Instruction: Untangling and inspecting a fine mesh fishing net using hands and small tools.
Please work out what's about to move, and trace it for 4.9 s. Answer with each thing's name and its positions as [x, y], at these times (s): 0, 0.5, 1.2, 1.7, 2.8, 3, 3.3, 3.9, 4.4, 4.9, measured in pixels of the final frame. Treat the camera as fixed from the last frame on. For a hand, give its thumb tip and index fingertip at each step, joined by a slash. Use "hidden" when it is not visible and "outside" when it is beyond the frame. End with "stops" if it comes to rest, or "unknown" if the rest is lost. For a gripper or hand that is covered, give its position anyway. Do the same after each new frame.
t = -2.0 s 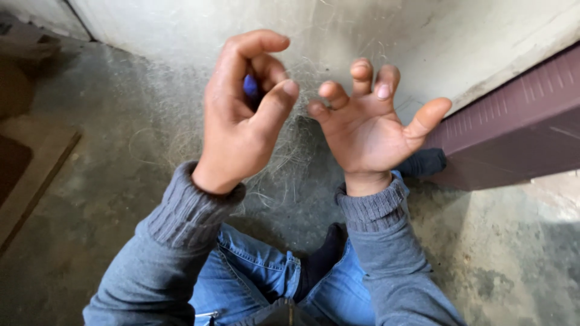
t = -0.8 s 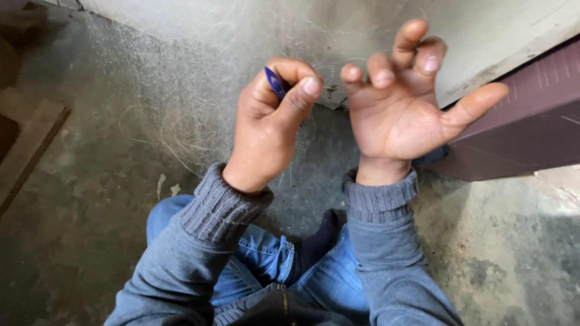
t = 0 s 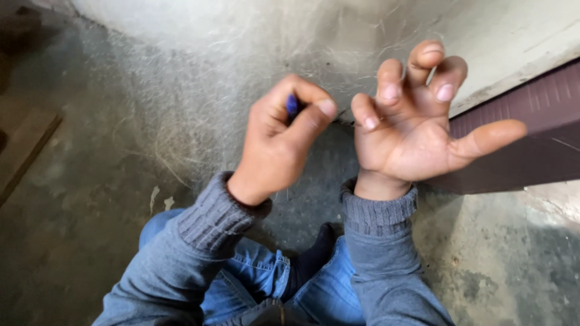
blue netting needle: [293, 106] [307, 96] [305, 113] [300, 125] [112, 186] [121, 265] [183, 308] [189, 321] [171, 206] [264, 67]
fine translucent fishing net: [213, 91] [212, 79] [217, 94] [235, 94] [238, 92] [234, 93] [233, 95] [244, 103] [231, 98] [264, 103]
left hand: [331, 105]/[324, 115] [343, 97]/[338, 106] [341, 111]/[335, 123] [339, 120]/[336, 129] [108, 176]/[118, 164] [121, 243]/[143, 242] [189, 301]/[187, 287] [189, 323]/[189, 308] [200, 192]/[206, 191] [306, 42]/[311, 51]
right hand: [518, 129]/[439, 103] [516, 125]/[439, 106] [528, 137]/[447, 112] [515, 135]/[441, 119] [500, 143]/[430, 111] [500, 156]/[432, 121] [499, 167]/[433, 127] [484, 137]/[422, 129] [467, 134]/[410, 127] [484, 140]/[411, 128]

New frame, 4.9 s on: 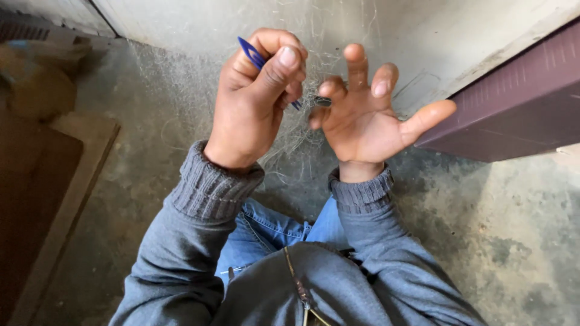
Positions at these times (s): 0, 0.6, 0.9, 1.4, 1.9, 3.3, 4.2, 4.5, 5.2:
blue netting needle: [268, 72] [256, 83] [261, 86] [259, 84] [269, 80] [253, 90] [249, 97] [246, 99] [240, 101]
fine translucent fishing net: [272, 95] [208, 93] [210, 91] [290, 98] [280, 117] [270, 129] [263, 127] [262, 126] [253, 139]
left hand: [292, 54]/[298, 57] [281, 65]/[290, 70] [287, 70]/[293, 75] [283, 68]/[290, 70] [293, 63]/[299, 66] [263, 68]/[277, 76] [259, 75]/[279, 80] [257, 78]/[275, 82] [254, 80]/[276, 81]
right hand: [450, 103]/[382, 100] [464, 110]/[393, 100] [473, 115]/[393, 107] [451, 113]/[383, 106] [448, 113]/[390, 108] [422, 103]/[359, 110] [428, 114]/[359, 117] [427, 115]/[358, 119] [424, 119]/[353, 128]

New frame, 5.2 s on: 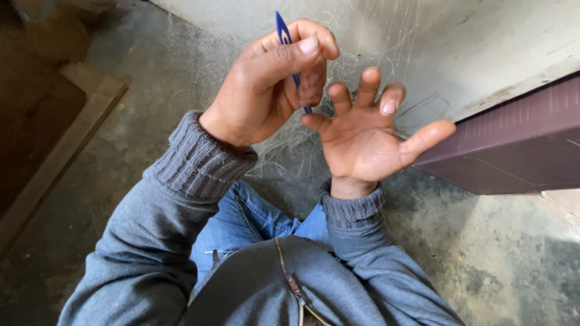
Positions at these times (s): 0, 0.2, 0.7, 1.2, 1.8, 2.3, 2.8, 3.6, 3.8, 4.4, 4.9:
blue netting needle: [293, 65] [293, 60] [291, 66] [293, 71] [297, 77] [300, 85] [303, 87] [304, 86] [276, 80] [317, 110] [343, 125]
fine translucent fishing net: [290, 109] [292, 114] [285, 112] [295, 109] [297, 46] [298, 45] [283, 50] [281, 47] [301, 56] [309, 53] [294, 53]
left hand: [314, 46]/[330, 54] [318, 43]/[335, 50] [313, 47]/[330, 56] [315, 60]/[324, 60] [302, 64]/[313, 71] [301, 74]/[317, 79] [307, 74]/[319, 78] [315, 67]/[326, 73] [299, 70]/[305, 53] [309, 84]/[355, 80] [352, 102]/[393, 85]
right hand: [451, 124]/[388, 116] [455, 125]/[393, 115] [460, 130]/[393, 120] [461, 134]/[399, 116] [459, 127]/[407, 97] [467, 132]/[424, 95] [481, 112]/[440, 76] [458, 151]/[408, 114] [448, 145]/[406, 113] [363, 125]/[370, 114] [334, 98]/[341, 82]

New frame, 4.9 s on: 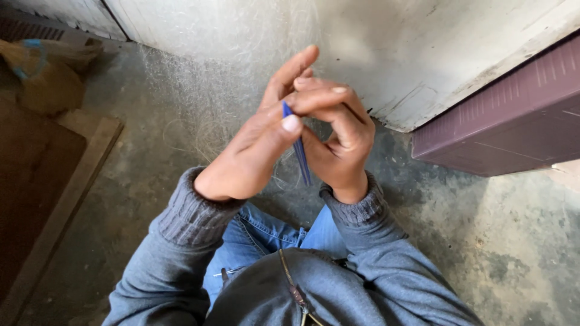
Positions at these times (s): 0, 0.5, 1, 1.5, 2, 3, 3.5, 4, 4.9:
blue netting needle: [297, 143] [233, 154] [117, 126] [459, 256] [326, 92] [253, 120] [168, 144] [146, 152] [137, 160]
fine translucent fishing net: [240, 81] [236, 86] [239, 99] [245, 91] [233, 76] [241, 73] [241, 82] [238, 83] [236, 82]
left hand: [297, 122]/[342, 96] [207, 143]/[254, 150] [118, 119]/[138, 127] [443, 225]/[441, 228] [336, 85]/[345, 75] [266, 119]/[274, 116] [150, 140]/[165, 137] [130, 151]/[141, 146] [119, 159]/[133, 156]
right hand: [292, 115]/[296, 98] [339, 101]/[337, 102] [364, 104]/[373, 101] [393, 105]/[384, 98] [377, 86]/[384, 91] [356, 84]/[371, 91] [349, 83]/[367, 83] [341, 86]/[363, 87] [347, 82]/[365, 82]

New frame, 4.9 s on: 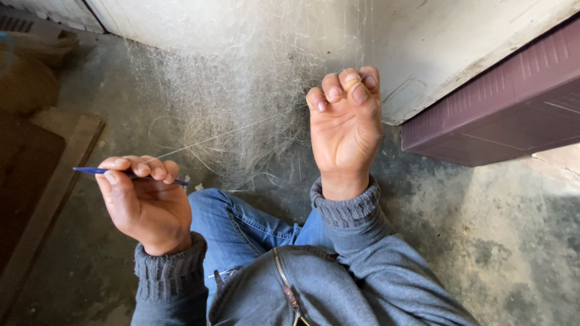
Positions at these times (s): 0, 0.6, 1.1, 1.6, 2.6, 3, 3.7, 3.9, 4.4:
blue netting needle: [130, 174] [141, 162] [309, 92] [332, 82] [323, 149] [273, 117] [194, 157] [246, 230] [244, 260]
fine translucent fishing net: [236, 91] [231, 94] [209, 86] [217, 89] [223, 101] [219, 61] [225, 100] stops
left hand: [111, 174]/[126, 169] [129, 164]/[147, 153] [300, 93]/[299, 90] [326, 92]/[329, 70] [323, 138]/[335, 127] [246, 110]/[251, 78] [192, 174]/[202, 157] [244, 226]/[258, 217] [251, 256]/[268, 250]
right hand: [352, 90]/[369, 89] [358, 83]/[364, 80] [359, 89]/[364, 87] [361, 93]/[346, 89] [354, 95]/[363, 91] [354, 92]/[357, 82] [340, 94]/[351, 90] [335, 94]/[347, 92] [338, 102]/[349, 102]

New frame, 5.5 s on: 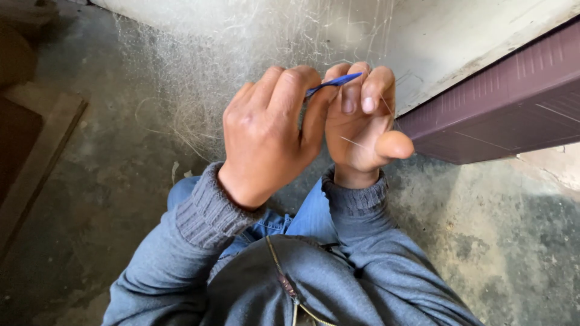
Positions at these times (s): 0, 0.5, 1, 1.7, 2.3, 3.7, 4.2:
blue netting needle: [319, 88] [321, 96] [336, 91] [177, 171] [255, 138] [338, 88] [90, 110]
fine translucent fishing net: [222, 72] [226, 69] [221, 67] [232, 74] [235, 70] [220, 74] [250, 84]
left hand: [327, 86]/[316, 87] [331, 94]/[322, 96] [332, 84]/[338, 70] [176, 167]/[180, 153] [297, 149]/[304, 146] [323, 95]/[339, 67] [1, 117]/[69, 79]
right hand: [405, 152]/[369, 111] [433, 105]/[365, 115] [410, 94]/[376, 89] [402, 110]/[383, 97] [383, 104]/[395, 97] [384, 78]/[385, 98] [366, 73]/[374, 84]

